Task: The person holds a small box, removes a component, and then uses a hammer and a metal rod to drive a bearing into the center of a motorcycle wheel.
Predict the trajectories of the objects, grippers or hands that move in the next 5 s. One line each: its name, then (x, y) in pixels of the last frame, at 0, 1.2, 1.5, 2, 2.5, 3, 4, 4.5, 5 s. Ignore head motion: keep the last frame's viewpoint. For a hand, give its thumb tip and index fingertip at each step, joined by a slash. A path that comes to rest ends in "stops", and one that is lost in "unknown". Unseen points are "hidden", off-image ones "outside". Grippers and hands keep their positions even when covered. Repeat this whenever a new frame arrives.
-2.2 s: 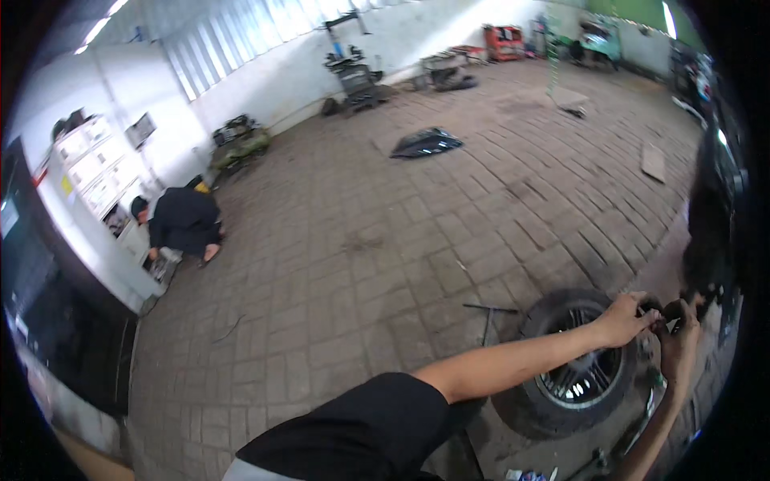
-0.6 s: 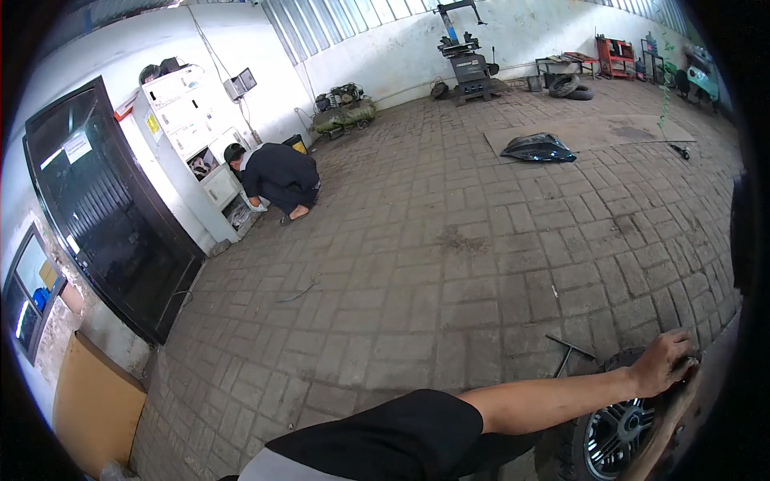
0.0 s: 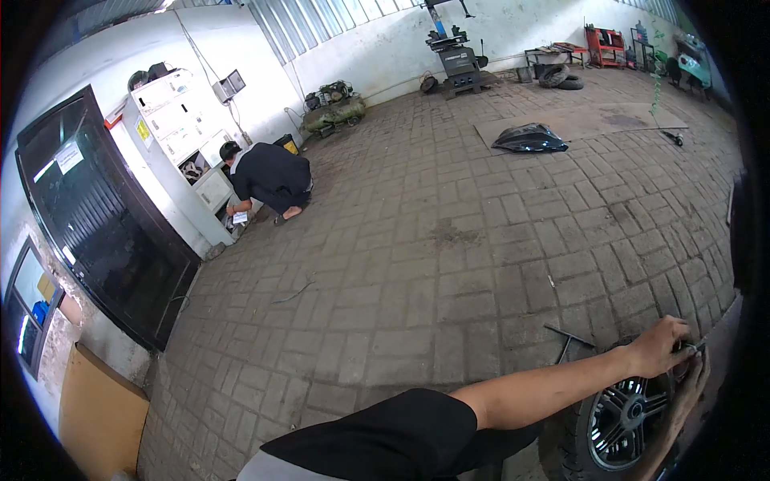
left hand: (684, 353)/(680, 347) (667, 293)/(668, 306) (674, 306)/(676, 314) (678, 303)/(677, 299) (691, 338)/(689, 341) (677, 359)/(679, 354) (685, 354)/(685, 360) (688, 329)/(680, 333) (681, 328)/(677, 329)
right hand: (703, 357)/(705, 348) (667, 351)/(673, 341) (675, 339)/(678, 335) (671, 339)/(671, 330) (701, 347)/(707, 334) (683, 352)/(693, 344) (705, 373)/(701, 367) (707, 363)/(703, 356) (696, 359)/(699, 348)

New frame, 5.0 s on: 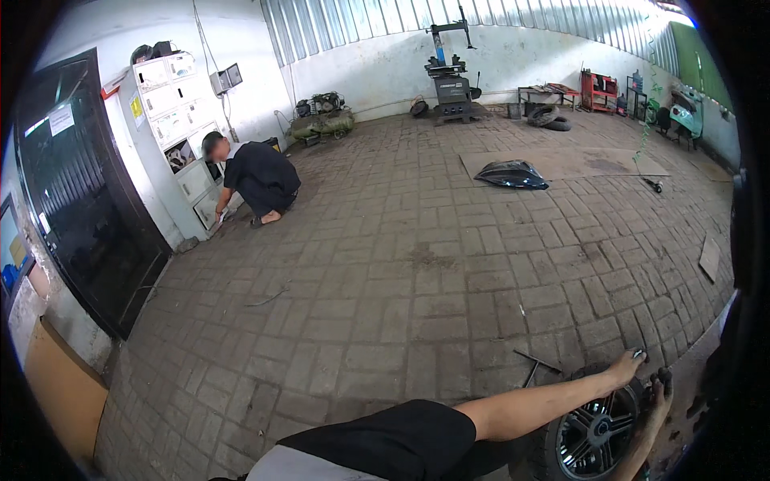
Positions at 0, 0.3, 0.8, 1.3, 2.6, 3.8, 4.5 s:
left hand: (644, 354)/(641, 355) (640, 346)/(641, 353) (641, 357)/(644, 352) (651, 353)/(652, 365) (653, 355)/(647, 358) (646, 375)/(646, 369) (643, 359)/(645, 357)
right hand: (660, 380)/(662, 371) (661, 379)/(660, 370) (661, 377)/(661, 370) (639, 384)/(653, 364) (632, 393)/(643, 371) (648, 380)/(652, 372) (643, 375)/(645, 368)

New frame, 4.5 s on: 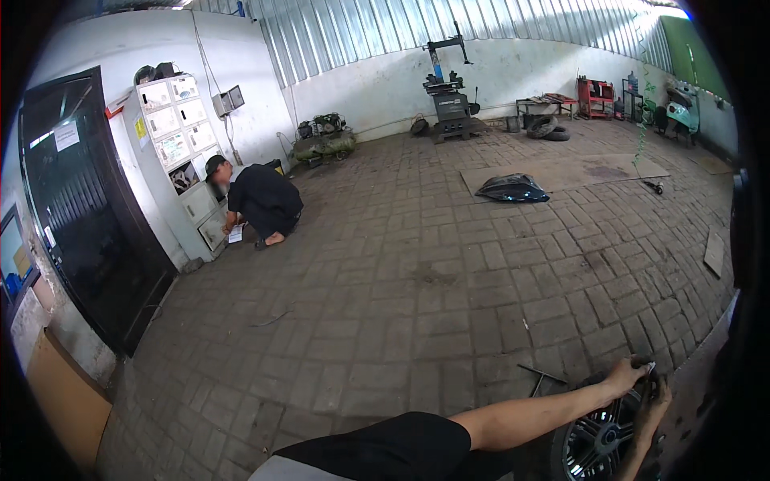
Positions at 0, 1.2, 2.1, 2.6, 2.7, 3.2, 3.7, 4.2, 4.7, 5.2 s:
left hand: (649, 365)/(651, 363) (650, 377)/(652, 378) (644, 382)/(652, 366) (648, 376)/(653, 365) (649, 381)/(656, 368) (652, 380)/(657, 366) (657, 375)/(656, 358) (659, 379)/(658, 376) (653, 383)/(650, 381) (657, 382)/(657, 383)
right hand: (650, 382)/(651, 375) (651, 389)/(658, 375) (650, 397)/(653, 380) (651, 388)/(654, 380) (654, 392)/(656, 385) (655, 391)/(663, 378) stops

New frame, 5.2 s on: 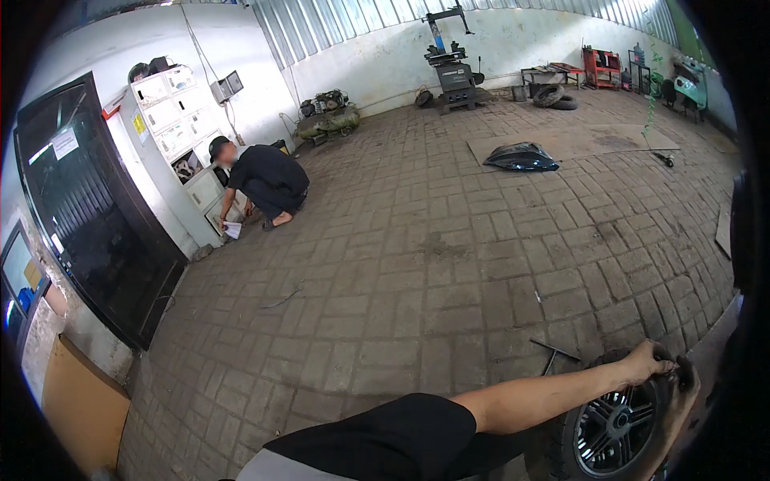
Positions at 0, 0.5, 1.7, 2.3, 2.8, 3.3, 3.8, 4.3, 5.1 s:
left hand: (671, 366)/(671, 367) (677, 358)/(668, 365) (658, 363)/(656, 342) (658, 362)/(657, 342) (654, 359)/(649, 331) (659, 357)/(655, 345) (657, 354)/(649, 331) (659, 347)/(651, 343) (664, 352)/(657, 355)
right hand: (674, 373)/(678, 363) (666, 377)/(667, 370) (670, 358)/(676, 346) (671, 357)/(676, 347) (669, 358)/(671, 350) (667, 359)/(667, 347) (663, 358)/(663, 349) (662, 359)/(662, 350) (663, 365)/(667, 355)

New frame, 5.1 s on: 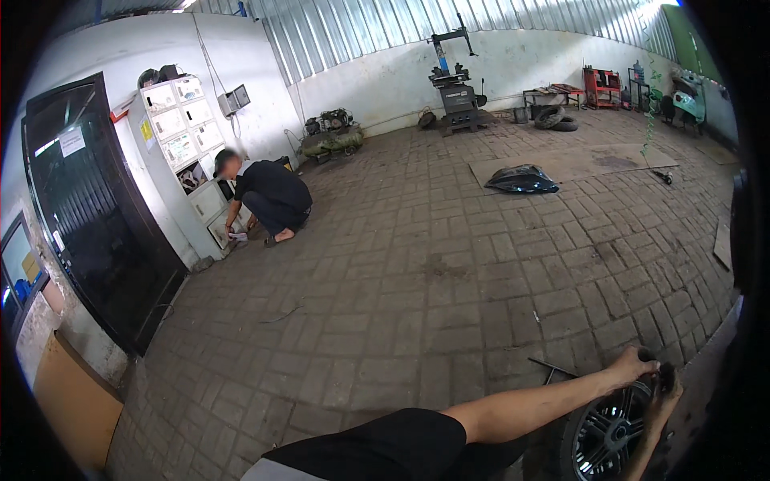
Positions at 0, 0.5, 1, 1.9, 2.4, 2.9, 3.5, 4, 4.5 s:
black motorcycle wheel with tire: (608, 433) (608, 433) (608, 433) (593, 451) (558, 462) stops
bearing with red seal: hidden hidden hidden hidden outside (575, 458) stops
left hand: (659, 363)/(653, 367) (662, 370)/(659, 369) (570, 463)/(594, 446) outside/(577, 463) outside/(533, 479) (560, 459)/(582, 443) (561, 459)/(577, 451) (560, 456)/(577, 446) (560, 427)/(579, 408)

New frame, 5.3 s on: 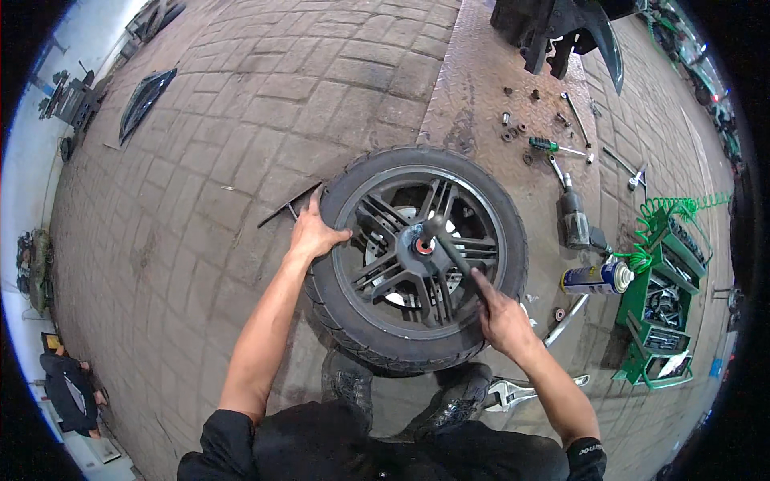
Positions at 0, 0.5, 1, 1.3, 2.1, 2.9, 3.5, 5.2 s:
black motorcycle wheel with tire: (416, 256) (412, 254) (414, 255) (412, 255) (412, 254) (408, 256) (403, 240) (417, 263)
hammer with dark green handle: (456, 257) (451, 262) (492, 252) (472, 246) (476, 263) (483, 275) (504, 289) (539, 243)
black T-handle metal rod: (290, 207) (290, 207) (290, 207) (290, 207) (290, 207) (290, 207) (290, 207) (335, 221)
left hand: (347, 235)/(315, 188) (312, 238)/(316, 242) (312, 237)/(321, 240) (313, 239)/(318, 243) (313, 240)/(315, 241) (298, 239)/(303, 244) (292, 208)/(276, 197) (434, 237)/(408, 231)
right hand: (485, 305)/(484, 266) (476, 321)/(475, 280) (483, 313)/(495, 274) (483, 309)/(490, 265) (474, 323)/(488, 280) (486, 328)/(500, 290) (480, 334)/(498, 304) (542, 285)/(554, 258)

